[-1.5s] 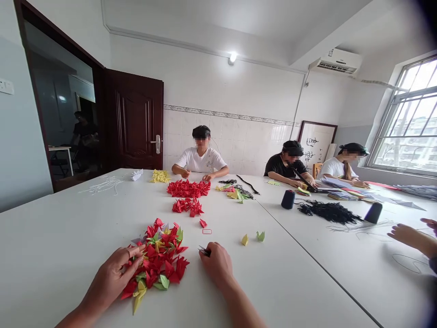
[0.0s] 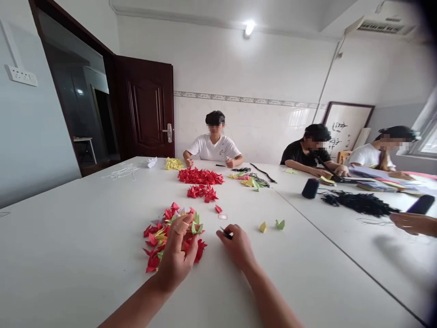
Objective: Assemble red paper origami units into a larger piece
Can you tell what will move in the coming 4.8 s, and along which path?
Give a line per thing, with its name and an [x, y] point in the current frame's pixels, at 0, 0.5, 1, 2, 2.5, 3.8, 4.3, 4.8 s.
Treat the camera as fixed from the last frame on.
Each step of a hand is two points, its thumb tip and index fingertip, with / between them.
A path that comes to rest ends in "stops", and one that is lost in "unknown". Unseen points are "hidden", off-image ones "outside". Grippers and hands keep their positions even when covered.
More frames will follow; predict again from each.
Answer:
small black thread snips: [226, 234] [205, 245] [204, 244] [214, 240] [213, 248] [280, 221] [274, 220] [267, 219]
green paper crane: [196, 226] [171, 239] [177, 242] [189, 234] [197, 243] [269, 220] [266, 227] [266, 227]
left hand: [195, 237]/[192, 217] [181, 240]/[183, 223] [186, 244]/[190, 227] [186, 242]/[195, 223] [192, 249]/[200, 228] [191, 242]/[196, 224] [169, 221]/[173, 209] [173, 225]/[175, 221]
right hand: [221, 233]/[224, 238] [200, 250]/[198, 238] [202, 247]/[196, 247] [207, 240]/[206, 249] [202, 248]/[201, 239] [271, 219]/[272, 222] unknown

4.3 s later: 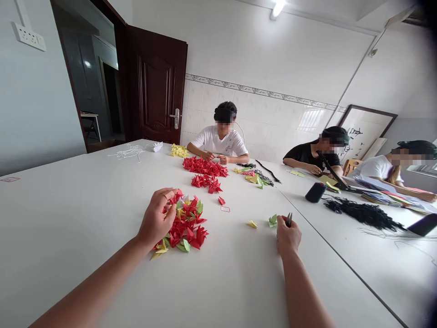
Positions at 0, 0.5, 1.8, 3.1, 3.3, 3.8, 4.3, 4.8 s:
small black thread snips: [276, 216] [270, 215] [214, 230] stops
yellow paper crane: hidden hidden [197, 214] [202, 222] stops
left hand: [174, 205]/[179, 193] [176, 209]/[178, 205] [196, 216]/[196, 212] [203, 224]/[201, 216] stops

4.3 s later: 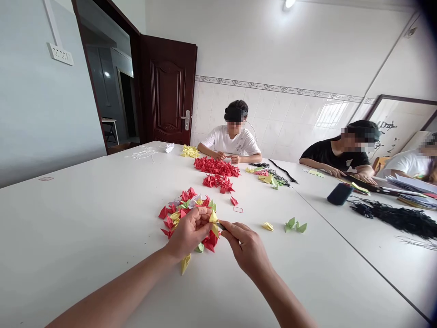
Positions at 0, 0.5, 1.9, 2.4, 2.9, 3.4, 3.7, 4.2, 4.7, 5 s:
small black thread snips: [225, 229] [225, 230] [224, 230] [225, 229] [230, 227] [230, 236] [231, 237] [269, 220] [276, 221] [274, 219]
yellow paper crane: [214, 223] [214, 224] [214, 225] [215, 225] [213, 219] [215, 227] [217, 233] [261, 217] [267, 218] [267, 218]
left hand: [215, 224]/[214, 215] [215, 225]/[213, 215] [217, 226]/[215, 217] [216, 225]/[215, 216] [213, 223]/[211, 212] [216, 227]/[216, 216] [220, 232]/[219, 222] [187, 204]/[189, 201] [186, 221]/[193, 217] [182, 213]/[193, 210]
right hand: [225, 230]/[216, 223] [225, 231]/[217, 223] [225, 232]/[218, 228] [225, 231]/[217, 228] [226, 230]/[220, 223] [223, 234]/[217, 226] [222, 235]/[218, 232] [261, 216]/[261, 219] [268, 218]/[268, 220] [268, 219]/[268, 220]

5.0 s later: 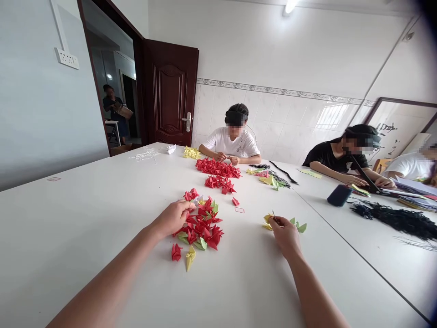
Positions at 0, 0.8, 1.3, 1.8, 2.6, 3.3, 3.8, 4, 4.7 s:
small black thread snips: [276, 220] [278, 219] [244, 225] [224, 233] [222, 237] [223, 236] [231, 238] [233, 236] [286, 223]
yellow paper crane: hidden [192, 211] [205, 218] [211, 231] [210, 235] [211, 236] [215, 242] [217, 244] [274, 225]
left hand: [187, 213]/[197, 210] [190, 205]/[191, 208] [205, 216]/[209, 212] [211, 224]/[217, 218] [212, 227]/[220, 223] [212, 227]/[221, 224] [217, 235]/[224, 220] [218, 235]/[225, 226] [203, 244]/[205, 249]
right hand: [270, 220]/[269, 221] [272, 218]/[274, 218] [237, 222]/[236, 215] [224, 234]/[216, 228] [221, 238]/[215, 239] [223, 237]/[215, 236] [221, 235]/[220, 234] [224, 233]/[222, 236] [280, 220]/[279, 224]

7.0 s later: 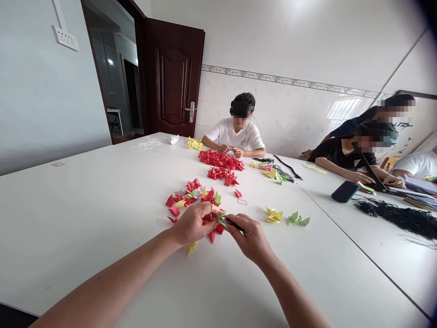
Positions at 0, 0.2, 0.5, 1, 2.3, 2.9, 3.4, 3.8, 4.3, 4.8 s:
small black thread snips: [234, 224] [234, 224] [234, 224] [238, 217] hidden hidden hidden hidden hidden [242, 241]
green paper crane: [221, 220] [222, 219] [222, 219] [221, 216] [303, 234] stops
left hand: [220, 221]/[222, 218] [218, 220]/[221, 218] [218, 221]/[222, 219] [222, 221]/[224, 211] [213, 210]/[217, 200] [199, 199]/[197, 189] [200, 198]/[197, 182] [201, 196]/[197, 181] [198, 200]/[199, 194] [197, 238]/[195, 243]
right hand: [227, 224]/[223, 224] [227, 222]/[224, 224] [228, 223]/[224, 226] [230, 221]/[229, 212] outside outside outside outside outside [232, 238]/[230, 229]

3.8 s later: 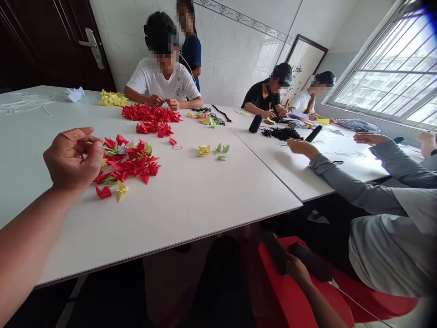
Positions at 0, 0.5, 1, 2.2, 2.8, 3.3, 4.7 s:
small black thread snips: hidden hidden [163, 174] [157, 179] [158, 181] [158, 181] [203, 156]
yellow paper crane: [121, 190] [121, 190] [121, 190] [139, 173] [142, 178] [142, 178] [197, 152]
left hand: [101, 144]/[92, 129] [105, 152]/[107, 147] [115, 186]/[116, 191] [133, 166]/[137, 163] [136, 168]/[141, 168] [136, 168]/[141, 168] [118, 177]/[126, 174]
right hand: [286, 257]/[279, 256] [252, 243]/[243, 231] [153, 175]/[151, 169] [151, 182]/[149, 183] [154, 183]/[154, 189] [153, 182]/[154, 188] [194, 156]/[198, 156]

